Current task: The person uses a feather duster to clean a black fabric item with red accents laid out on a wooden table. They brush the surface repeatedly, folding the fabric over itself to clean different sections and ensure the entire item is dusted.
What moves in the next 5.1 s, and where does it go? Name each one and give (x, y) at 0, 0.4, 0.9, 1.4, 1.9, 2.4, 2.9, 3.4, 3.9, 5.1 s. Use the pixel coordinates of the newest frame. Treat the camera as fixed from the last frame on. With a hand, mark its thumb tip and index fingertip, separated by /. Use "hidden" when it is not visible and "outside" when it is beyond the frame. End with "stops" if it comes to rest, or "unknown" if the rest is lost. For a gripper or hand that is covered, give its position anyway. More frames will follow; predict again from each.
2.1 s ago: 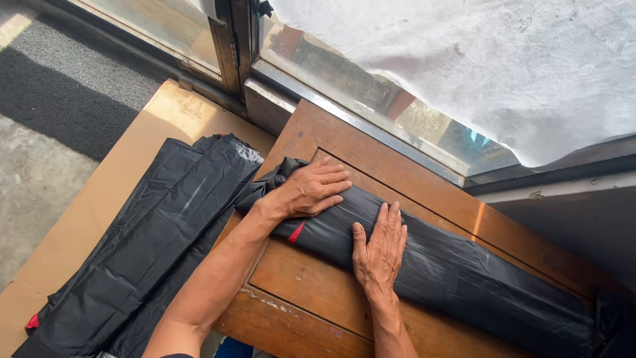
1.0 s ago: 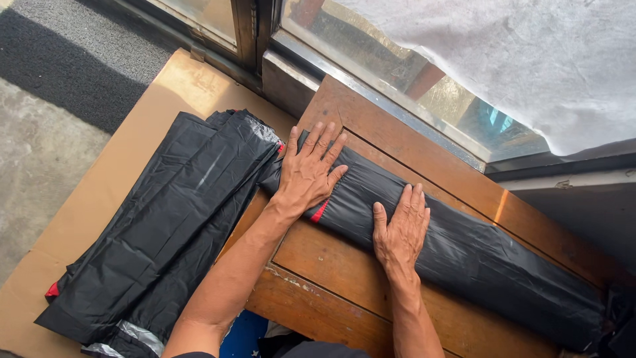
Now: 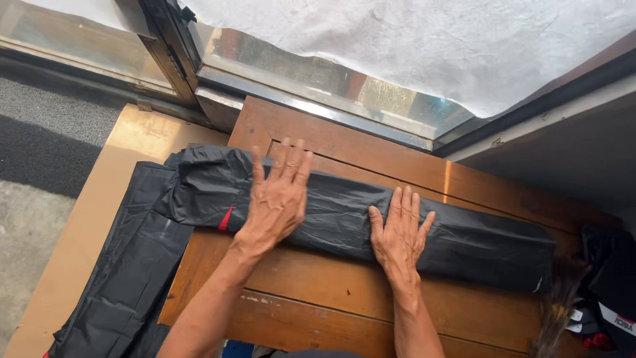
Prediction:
left hand: (307, 184)/(312, 152) (385, 222)/(381, 189) (420, 211)/(410, 186) (425, 197)/(411, 199) (430, 203)/(407, 201) (423, 201)/(416, 184) (419, 221)/(412, 192) (419, 205)/(412, 198) (415, 198)/(405, 199) (450, 256)/(455, 220)
right hand: (371, 210)/(398, 189) (376, 215)/(393, 193) (471, 251)/(502, 237) (429, 252)/(454, 229) (460, 233)/(475, 217) (412, 233)/(431, 209) (444, 242)/(467, 222) (484, 232)/(496, 214) (467, 214)/(479, 201) (548, 296)/(578, 290)

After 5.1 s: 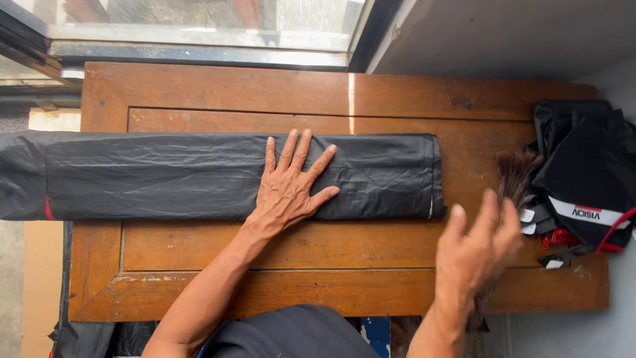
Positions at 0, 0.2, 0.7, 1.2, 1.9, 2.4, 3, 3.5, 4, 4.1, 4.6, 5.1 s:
long folded black fabric with red accent: (214, 177) (216, 177) (225, 178) (225, 178) (220, 178) (220, 179) (228, 177) (226, 176) (223, 177) (224, 176) (239, 173) (246, 172)
brown feather duster: (509, 194) (499, 228) (360, 178) (416, 179) (458, 181) (450, 184) (436, 184) (345, 177) (431, 183) (371, 177) (449, 182) (284, 185)
left hand: (338, 189)/(334, 147) (345, 209)/(338, 151) (342, 213)/(345, 154) (353, 214)/(348, 152) (353, 212)/(347, 151) (353, 215)/(346, 151) (365, 215)/(355, 152) (328, 217)/(310, 150) (328, 215)/(311, 150) (330, 215)/(312, 149) (332, 202)/(314, 145) (281, 176)/(288, 158)
right hand: (458, 207)/(489, 193) (463, 266)/(489, 249) (347, 231)/(360, 202) (411, 222)/(427, 196) (455, 221)/(462, 203) (446, 225)/(451, 206) (432, 223)/(435, 199) (345, 226)/(346, 199) (418, 217)/(423, 195) (370, 220)/(369, 194) (443, 217)/(445, 196) (300, 228)/(292, 196)

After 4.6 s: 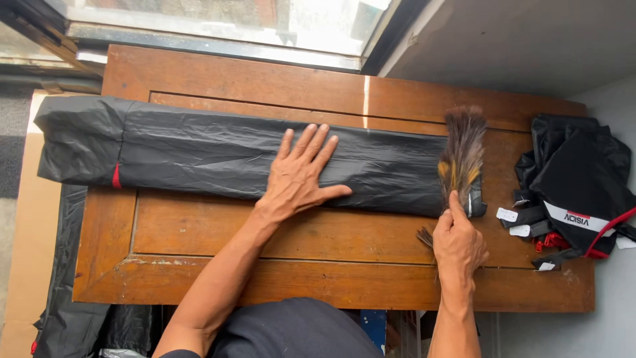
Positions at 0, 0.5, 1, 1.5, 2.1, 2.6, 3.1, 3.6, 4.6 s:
long folded black fabric with red accent: (263, 159) (268, 160) (262, 158) (303, 165) (308, 164) (304, 162) (303, 163) (300, 163) (297, 162)
brown feather duster: (457, 181) (310, 171) (352, 162) (443, 181) (397, 173) (316, 168) (384, 161) (442, 181) (309, 170)
left hand: (351, 192)/(336, 137) (302, 165)/(308, 148) (313, 161)/(314, 131) (318, 161)/(318, 130) (297, 156)/(297, 125) (296, 156)/(297, 127) (298, 156)/(297, 125) (300, 156)/(300, 125) (296, 156)/(294, 125)
right hand: (451, 213)/(452, 194) (320, 214)/(314, 183) (353, 204)/(349, 177) (433, 215)/(438, 195) (389, 211)/(391, 189) (331, 206)/(323, 178) (377, 203)/(378, 176) (433, 210)/(439, 191) (307, 205)/(309, 179)

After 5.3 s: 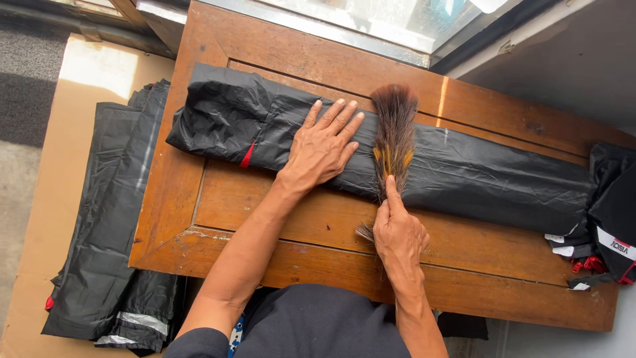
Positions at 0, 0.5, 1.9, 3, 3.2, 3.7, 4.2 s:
long folded black fabric with red accent: (378, 156) (382, 157) (370, 158) (377, 152) (375, 152) (341, 148) (339, 163)
brown feather duster: (392, 167) (431, 167) (377, 124) (381, 111) (428, 130) (558, 228) (566, 228)
left hand: (357, 144)/(363, 115) (353, 140)/(362, 110) (327, 133)/(330, 100) (384, 160)/(380, 115) (367, 163)/(369, 124) (333, 142)/(328, 126) (327, 139)/(330, 125)
right hand: (386, 203)/(387, 177) (417, 203)/(423, 178) (373, 157)/(381, 131) (372, 148)/(385, 127) (416, 164)/(434, 142) (535, 248)/(554, 241) (462, 177)/(477, 131)

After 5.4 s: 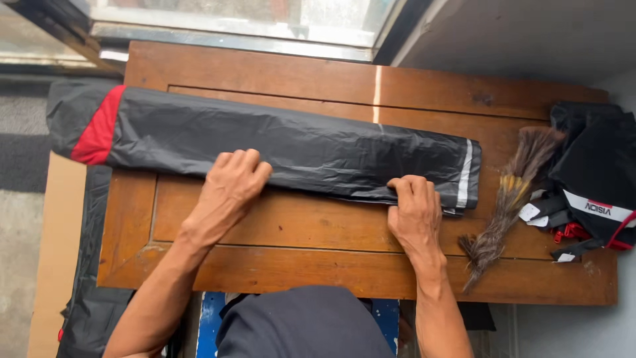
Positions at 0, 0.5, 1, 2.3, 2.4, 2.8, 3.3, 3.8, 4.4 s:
long folded black fabric with red accent: (268, 149) (261, 149) (256, 149) (262, 148) (262, 146) (258, 147) (263, 147) (281, 151) (281, 154)
brown feather duster: (508, 202) (508, 202) (485, 177) (495, 200) stops
left hand: (253, 175)/(255, 180) (346, 200)/(364, 174) (368, 200)/(389, 179) (345, 173)/(346, 131) (352, 173)/(349, 129) (366, 194)/(351, 130) (359, 191)/(355, 135) (355, 203)/(342, 134) (340, 187)/(328, 129)
right hand: (401, 207)/(392, 187) (459, 210)/(476, 201) (455, 226)/(475, 206) (298, 167)/(324, 124) (317, 158)/(346, 121) (403, 155)/(435, 130) (323, 149)/(353, 116) (421, 150)/(457, 129) (285, 157)/(315, 119)

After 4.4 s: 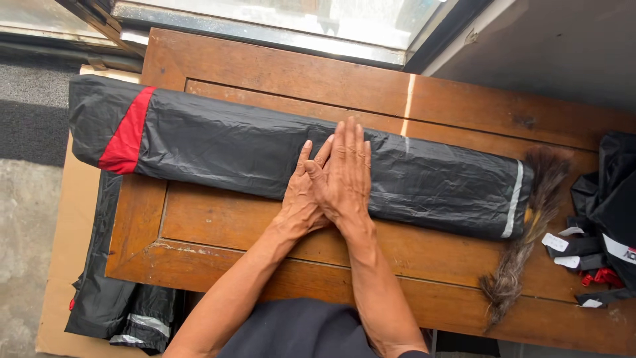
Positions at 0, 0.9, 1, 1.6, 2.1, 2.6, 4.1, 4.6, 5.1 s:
long folded black fabric with red accent: (298, 159) (289, 160) (282, 162) (300, 158) (328, 166) (305, 170) (280, 161) (246, 150) (258, 150)
left hand: (358, 200)/(353, 138) (320, 199)/(281, 126) (317, 199)/(278, 127) (322, 194)/(290, 122) (341, 199)/(307, 132) (285, 158)/(277, 123) (186, 119)/(159, 85) (168, 116)/(136, 84) (168, 112)/(144, 81)
right hand: (303, 164)/(340, 124) (430, 163)/(479, 149) (393, 163)/(445, 139) (348, 148)/(391, 120) (442, 172)/(486, 155) (258, 156)/(294, 114) (264, 146)/(290, 114) (241, 138)/(275, 109) (196, 128)/(224, 90)

